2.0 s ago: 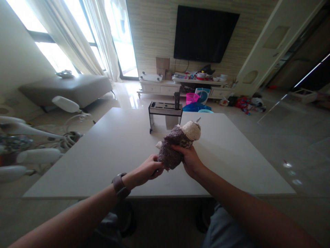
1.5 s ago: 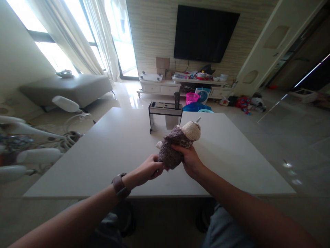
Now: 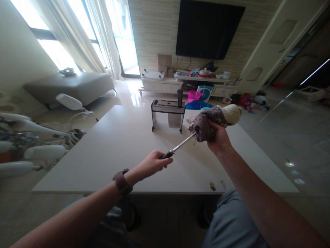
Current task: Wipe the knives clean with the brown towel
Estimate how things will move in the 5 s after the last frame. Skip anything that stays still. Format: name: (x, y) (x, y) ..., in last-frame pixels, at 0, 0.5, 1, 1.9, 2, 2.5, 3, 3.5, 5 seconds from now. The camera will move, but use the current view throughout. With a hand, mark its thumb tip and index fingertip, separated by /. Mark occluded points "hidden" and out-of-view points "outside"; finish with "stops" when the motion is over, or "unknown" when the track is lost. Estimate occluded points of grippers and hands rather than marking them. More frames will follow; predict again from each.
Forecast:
brown and cream towel: (211, 121) (201, 126) (181, 139) (180, 141) (180, 141) (196, 127) (217, 119) (215, 118) (204, 126)
black-handled sharpening steel: (175, 149) (172, 149) (163, 158) (163, 163) (162, 163) (167, 151) (179, 148) (181, 143) (172, 157)
left hand: (175, 161)/(166, 168) (174, 157)/(167, 158) (177, 158)/(170, 160) (172, 163)/(169, 166) (170, 165)/(167, 168) (168, 157)/(167, 161) (178, 155)/(175, 159) (181, 150)/(179, 155) (171, 167)/(169, 171)
right hand: (206, 120)/(204, 117) (195, 125)/(194, 122) (175, 142)/(178, 134) (174, 143)/(176, 138) (174, 143)/(175, 138) (191, 127)/(189, 123) (210, 116)/(206, 113) (209, 115)/(207, 112) (199, 123)/(196, 119)

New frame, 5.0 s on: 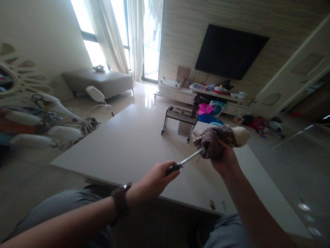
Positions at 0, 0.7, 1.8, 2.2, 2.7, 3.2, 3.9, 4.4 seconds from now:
brown and cream towel: (218, 140) (196, 148) (191, 152) (191, 152) (191, 152) (192, 152) (212, 141) (193, 151)
black-handled sharpening steel: (183, 163) (176, 166) (173, 167) (173, 168) (173, 168) (175, 167) (184, 166) (177, 167)
left hand: (181, 172)/(177, 176) (182, 171)/(179, 173) (182, 170)/(181, 173) (182, 170)/(181, 172) (183, 170)/(181, 173) (183, 170)/(182, 171) (186, 174)/(182, 178) (185, 171)/(183, 173)
right hand: (214, 136)/(211, 132) (192, 147)/(190, 143) (187, 150)/(186, 146) (187, 150)/(186, 146) (187, 150)/(186, 146) (188, 150)/(187, 146) (208, 138)/(206, 134) (189, 149)/(188, 146)

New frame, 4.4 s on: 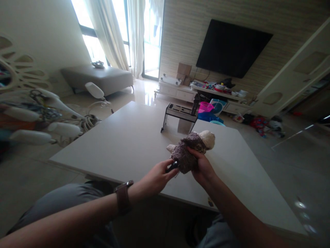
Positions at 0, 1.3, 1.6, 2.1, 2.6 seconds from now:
brown and cream towel: (190, 149) (188, 151) (193, 147) (208, 141) (189, 150)
right hand: (186, 148)/(185, 144) (184, 149)/(183, 146) (190, 144)/(188, 142) (203, 137)/(202, 134) (184, 149)/(184, 145)

